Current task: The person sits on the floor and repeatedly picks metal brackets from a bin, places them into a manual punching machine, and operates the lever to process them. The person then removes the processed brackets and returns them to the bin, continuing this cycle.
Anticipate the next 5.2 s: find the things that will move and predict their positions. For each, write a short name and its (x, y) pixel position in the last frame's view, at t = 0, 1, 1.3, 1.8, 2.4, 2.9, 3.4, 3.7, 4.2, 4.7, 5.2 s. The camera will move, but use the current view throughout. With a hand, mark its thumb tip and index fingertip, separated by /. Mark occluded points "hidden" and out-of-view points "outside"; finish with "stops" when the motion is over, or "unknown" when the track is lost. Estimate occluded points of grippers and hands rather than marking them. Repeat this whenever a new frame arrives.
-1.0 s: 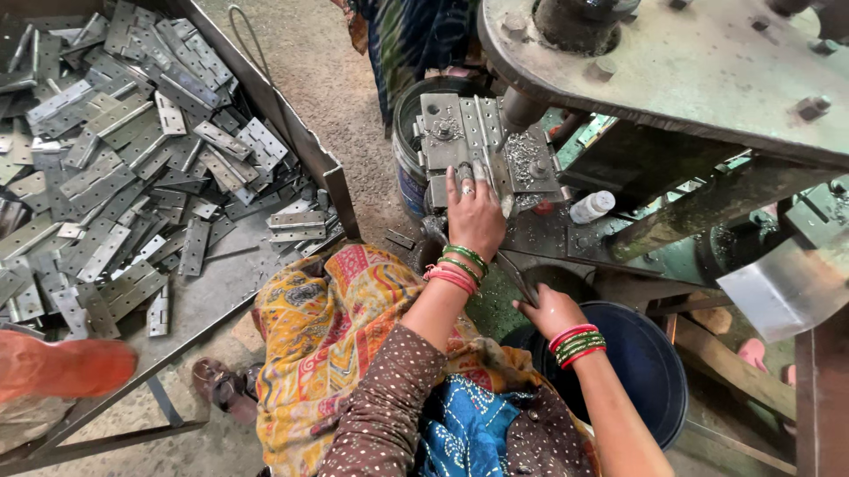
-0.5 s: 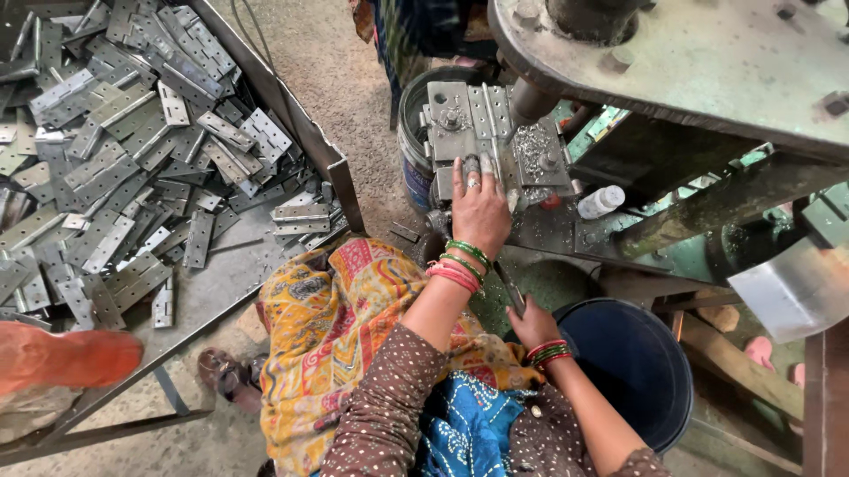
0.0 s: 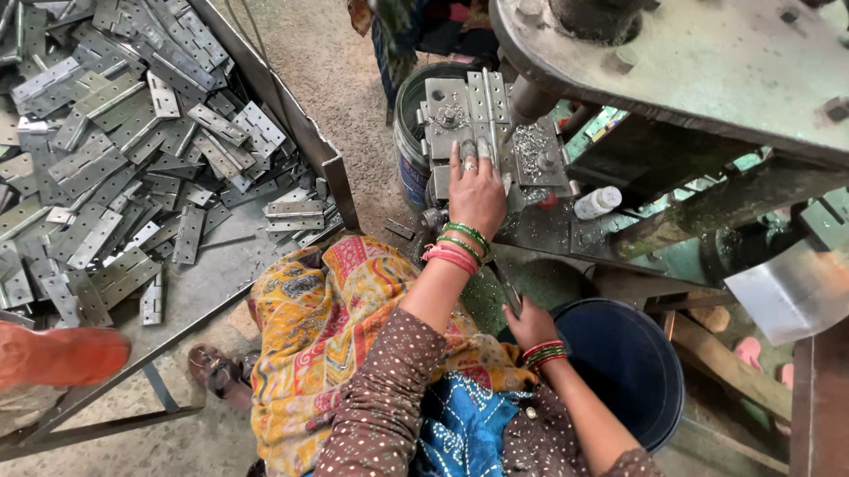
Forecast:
steel hinge with holes: (488, 114) (489, 124) (493, 120) (512, 203) (480, 168) (498, 167) (497, 161) (495, 151) (497, 146) (489, 124) (500, 116)
metal machine lever handle: (508, 290) (519, 277) (509, 285) (528, 273) (525, 276) (522, 278) (510, 291) (519, 276) (523, 288) (509, 287) (516, 295)
left hand: (494, 180)/(487, 165) (488, 169)/(482, 157) (490, 162)/(485, 152) (506, 229)/(506, 208) (489, 184)/(474, 150) (500, 198)/(491, 173) (500, 193)/(488, 173) (503, 181)/(488, 161) (498, 176)/(489, 169) (494, 174)/(483, 162) (501, 171)/(495, 168)
right hand: (505, 307)/(521, 304) (517, 306)/(538, 306) (502, 306)/(518, 305) (516, 297)/(539, 294) (517, 298)/(542, 298) (518, 300)/(540, 298) (502, 309)/(516, 305) (519, 306)/(539, 305) (516, 303)/(537, 299) (506, 306)/(522, 301) (512, 307)/(527, 305)

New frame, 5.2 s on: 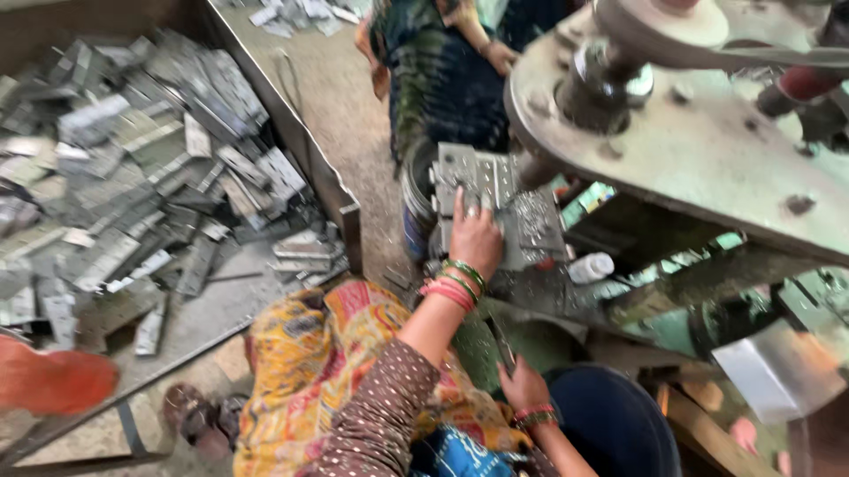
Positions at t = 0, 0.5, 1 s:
metal machine lever handle: (503, 348) (532, 350) (522, 341)
left hand: (494, 230)/(489, 227) (456, 306)/(454, 285) (395, 271)/(392, 252)
right hand: (497, 362)/(512, 361) (524, 343)/(544, 319) (394, 412)/(391, 382)

